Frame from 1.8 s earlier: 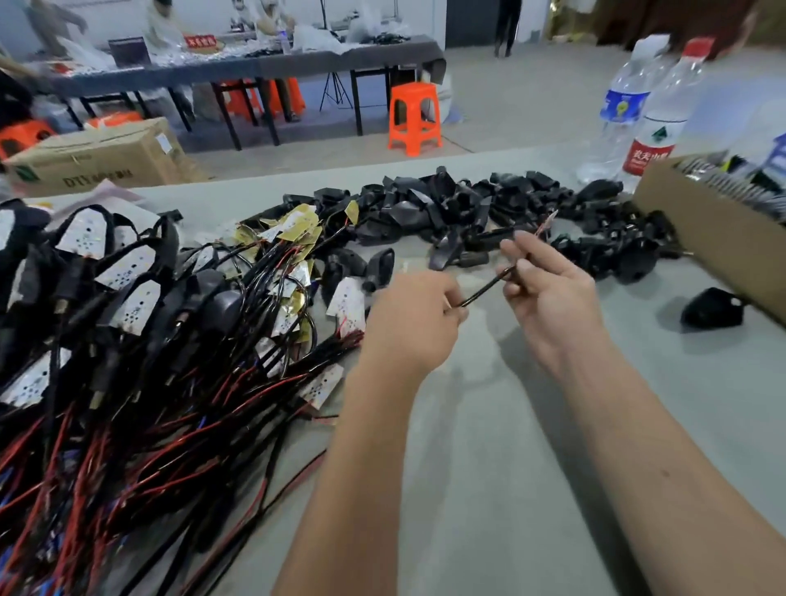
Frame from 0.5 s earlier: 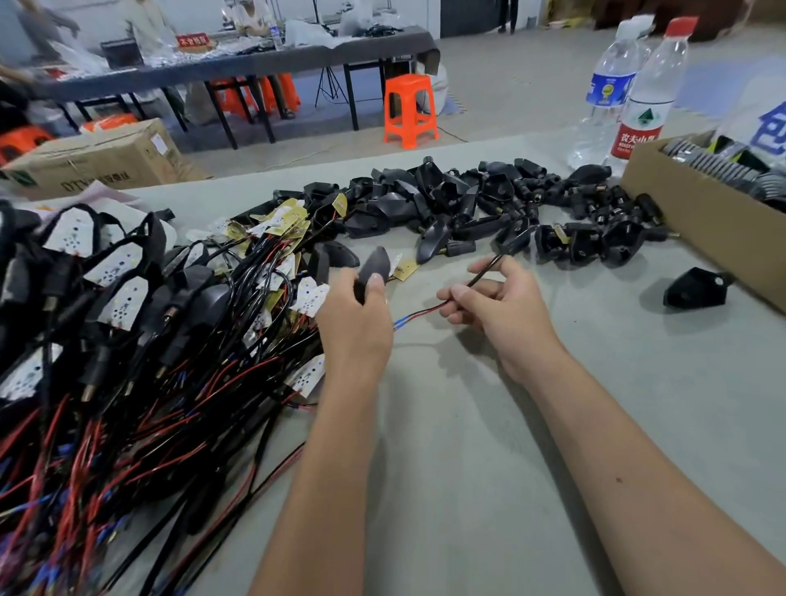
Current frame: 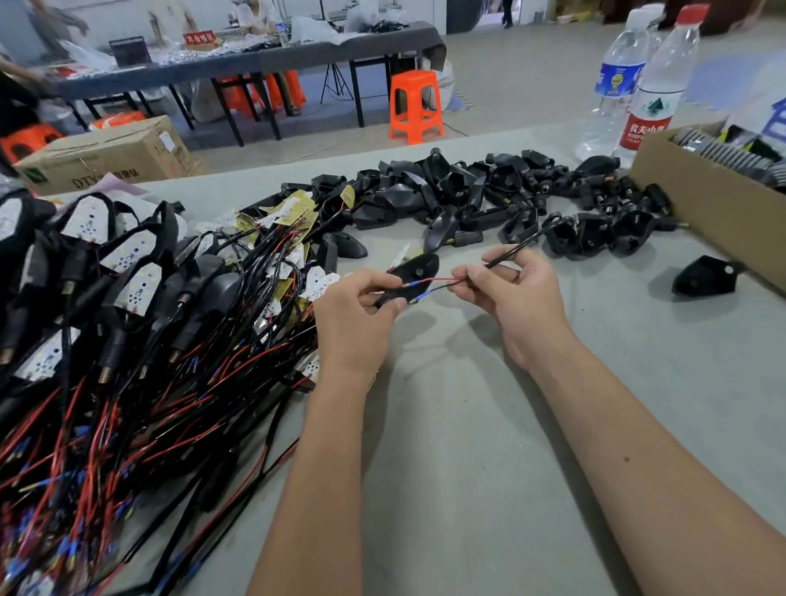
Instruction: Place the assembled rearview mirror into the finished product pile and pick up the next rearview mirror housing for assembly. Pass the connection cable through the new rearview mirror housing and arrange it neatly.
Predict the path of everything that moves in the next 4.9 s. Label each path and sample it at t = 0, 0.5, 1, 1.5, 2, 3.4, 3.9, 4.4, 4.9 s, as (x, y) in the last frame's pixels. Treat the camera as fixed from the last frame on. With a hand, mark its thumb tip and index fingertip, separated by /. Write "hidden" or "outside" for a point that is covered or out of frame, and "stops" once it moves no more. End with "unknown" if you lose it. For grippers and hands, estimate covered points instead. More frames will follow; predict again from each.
black plastic mirror housing: (413, 274) (429, 283) (431, 282) (442, 298) (443, 309) (449, 309) (442, 310) (420, 276) (419, 279)
black cable with white LED board: (494, 262) (495, 265) (491, 265) (485, 259) (492, 258) (475, 278) (471, 267) (475, 273) (462, 273)
left hand: (399, 305)/(398, 285) (413, 316)/(399, 264) (418, 313)/(407, 281) (428, 305)/(411, 300) (398, 320)/(400, 313) (401, 328)/(407, 330) (425, 324)/(395, 329) (403, 301)/(383, 289) (405, 306)/(382, 295)
right hand: (470, 271)/(485, 262) (465, 277)/(488, 272) (452, 283)/(475, 275) (468, 260)/(460, 280) (473, 262)/(470, 277) (492, 251)/(486, 266) (444, 277)/(452, 290) (521, 235)/(512, 284) (495, 257)/(538, 234)

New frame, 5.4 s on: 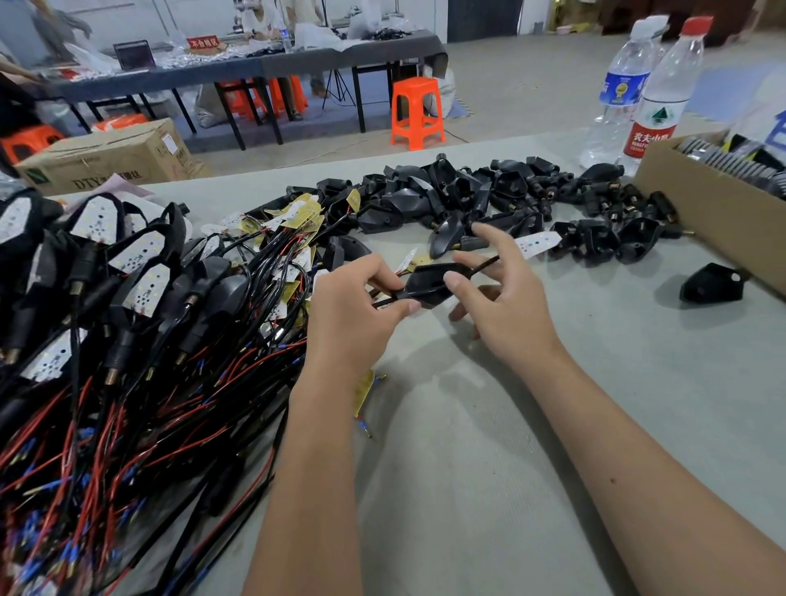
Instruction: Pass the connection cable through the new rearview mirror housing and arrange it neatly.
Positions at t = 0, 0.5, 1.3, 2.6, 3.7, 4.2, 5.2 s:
black plastic mirror housing: (432, 284) (425, 251) (427, 297) (463, 291) (492, 287) (462, 335) (474, 402)
black cable with white LED board: (424, 292) (386, 257) (392, 305) (398, 306) (373, 292) (368, 360) (384, 338)
left hand: (416, 307)/(398, 296) (403, 271)/(382, 255) (419, 314)/(399, 303) (431, 314)/(419, 298) (272, 268)/(313, 259) (337, 228)/(370, 241) (487, 267)/(488, 280)
right hand: (452, 272)/(473, 227) (492, 243)/(489, 243) (466, 276)/(456, 279) (466, 282)/(452, 279) (492, 275)/(492, 273) (456, 324)/(464, 318) (473, 369)/(516, 362)

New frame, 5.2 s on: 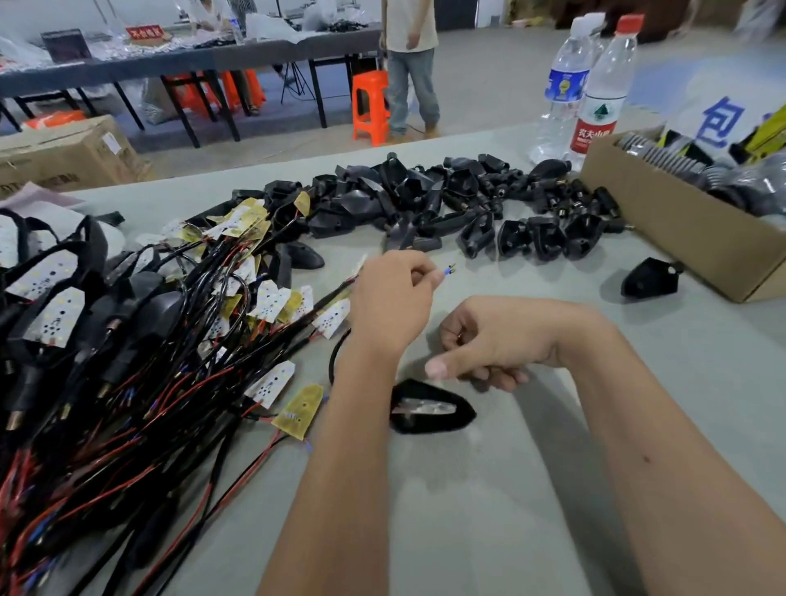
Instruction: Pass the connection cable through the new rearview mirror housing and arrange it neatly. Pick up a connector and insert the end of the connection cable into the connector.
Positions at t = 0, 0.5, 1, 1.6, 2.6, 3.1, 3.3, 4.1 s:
black plastic mirror housing: (430, 408) (433, 442) (434, 454) (439, 464) (451, 480) (459, 498) (468, 520) (467, 520)
black cable with white LED board: (336, 348) (372, 361) (367, 370) (363, 382) (352, 403) (357, 406) stops
left hand: (438, 270)/(439, 283) (412, 275)/(420, 276) (401, 274)/(405, 270) (401, 271)/(398, 274) (407, 294)/(396, 291) (400, 282)/(390, 283) (399, 284)/(385, 279) (403, 288)/(395, 287)
right hand: (422, 378)/(466, 366) (484, 210)/(470, 196) (502, 199)/(512, 203) (480, 213)/(472, 203) (416, 285)/(429, 282) (410, 291)/(415, 293) (421, 283)/(426, 285) (453, 266)/(444, 268)

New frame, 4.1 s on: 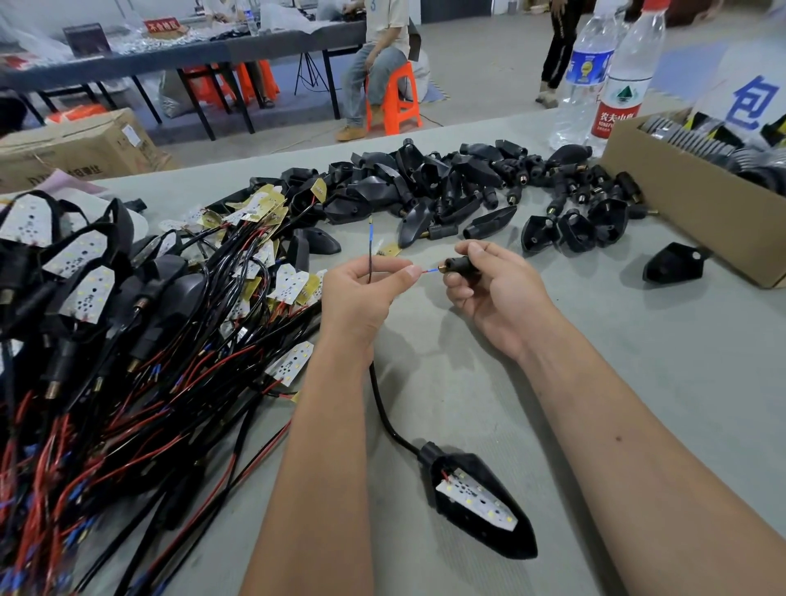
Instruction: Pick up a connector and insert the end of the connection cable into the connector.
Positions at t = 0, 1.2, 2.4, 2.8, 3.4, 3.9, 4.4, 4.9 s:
black plastic mirror housing: (480, 503) (481, 502) (469, 497) (472, 497) (483, 526) (474, 525) (474, 517) (474, 514)
black cable with white LED board: (375, 387) (382, 389) (413, 391) (406, 382) (411, 381) (441, 375) (476, 364) (483, 362)
black connector with brass thread: (458, 265) (452, 268) (451, 256) (440, 268) (436, 288) (455, 274) stops
left hand: (417, 273)/(409, 272) (422, 278)/(413, 276) (413, 269)/(404, 263) (402, 277)/(406, 245) (394, 250)/(395, 248) (389, 277)/(392, 264) (423, 287)/(423, 293) (427, 280)/(428, 287)
right hand: (467, 251)/(458, 253) (446, 257)/(447, 254) (447, 245)/(440, 250) (468, 237)/(431, 258) (445, 242)/(427, 271) (472, 238)/(450, 264) (483, 236)/(456, 259) (476, 234)/(453, 259)

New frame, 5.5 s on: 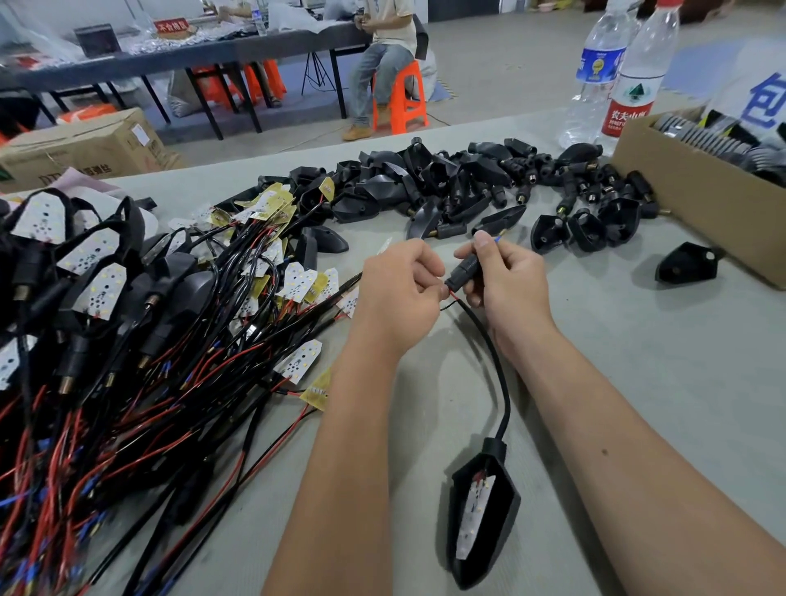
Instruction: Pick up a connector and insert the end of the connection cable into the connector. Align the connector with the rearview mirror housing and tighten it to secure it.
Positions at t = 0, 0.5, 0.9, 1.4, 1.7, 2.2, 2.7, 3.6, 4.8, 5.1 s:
black plastic mirror housing: (481, 515) (482, 500) (483, 494) (483, 487) (483, 477) (485, 489) (485, 492) (487, 506) (421, 442) (417, 386)
black cable with white LED board: (497, 362) (489, 352) (493, 351) (498, 347) (483, 342) (480, 349) (471, 352) (449, 358) (439, 316) (479, 253)
black connector with brass thread: (464, 270) (478, 263) (478, 262) (465, 259) (471, 253) (465, 260) (468, 259) (497, 268) (472, 289) (455, 274)
left hand: (434, 294)/(439, 278) (428, 278)/(436, 276) (440, 273)/(445, 274) (432, 271)/(438, 273) (431, 266)/(438, 264) (434, 278)/(438, 275) (434, 281)/(444, 279) (478, 309)/(484, 312) (459, 297)/(455, 304) (443, 282)/(438, 289)
right hand: (481, 235)/(458, 258) (499, 231)/(474, 253) (501, 228)/(473, 246) (460, 246)/(463, 244) (497, 230)/(467, 240) (479, 232)/(468, 247) (477, 234)/(475, 247) (540, 220)/(518, 236) (584, 225)/(563, 237) (536, 220)/(515, 237)

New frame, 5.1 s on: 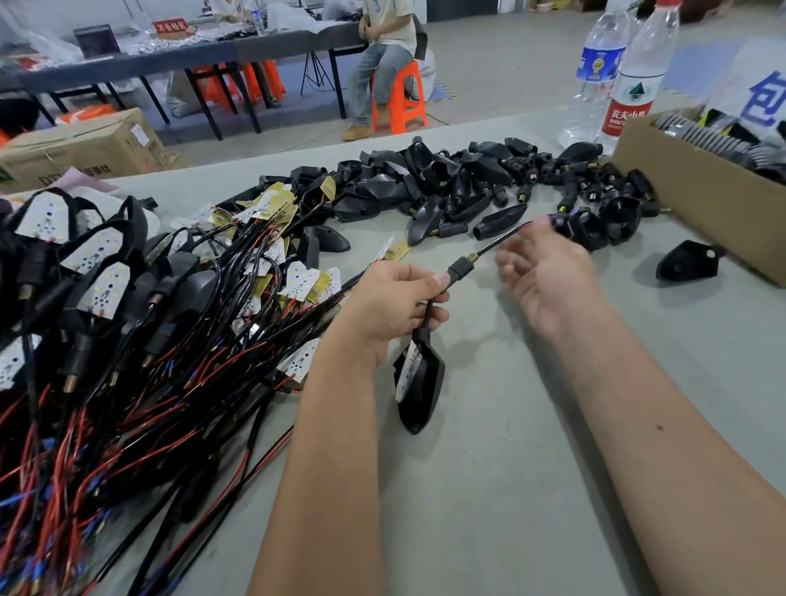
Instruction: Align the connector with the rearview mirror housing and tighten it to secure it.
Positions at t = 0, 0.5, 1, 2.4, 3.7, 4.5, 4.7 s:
black plastic mirror housing: (420, 383) (412, 341) (416, 323) (418, 276) (433, 270) (418, 260) (410, 267)
black cable with white LED board: (481, 251) (517, 238) (524, 217) (548, 226) (583, 239) (573, 239) (565, 242)
black connector with brass thread: (457, 272) (458, 275) (459, 258) (470, 255) (484, 253) (473, 246) (461, 253)
left hand: (445, 280)/(440, 287) (446, 289)/(437, 289) (441, 295)/(422, 275) (436, 285)/(442, 256) (425, 278)/(419, 266) (408, 257)/(382, 263) (406, 261)/(395, 259)
right hand: (538, 218)/(517, 235) (535, 222)/(523, 233) (471, 240)/(465, 256) (485, 229)/(493, 240) (490, 229)/(498, 242) (490, 223)/(496, 240) (486, 228)/(483, 246)

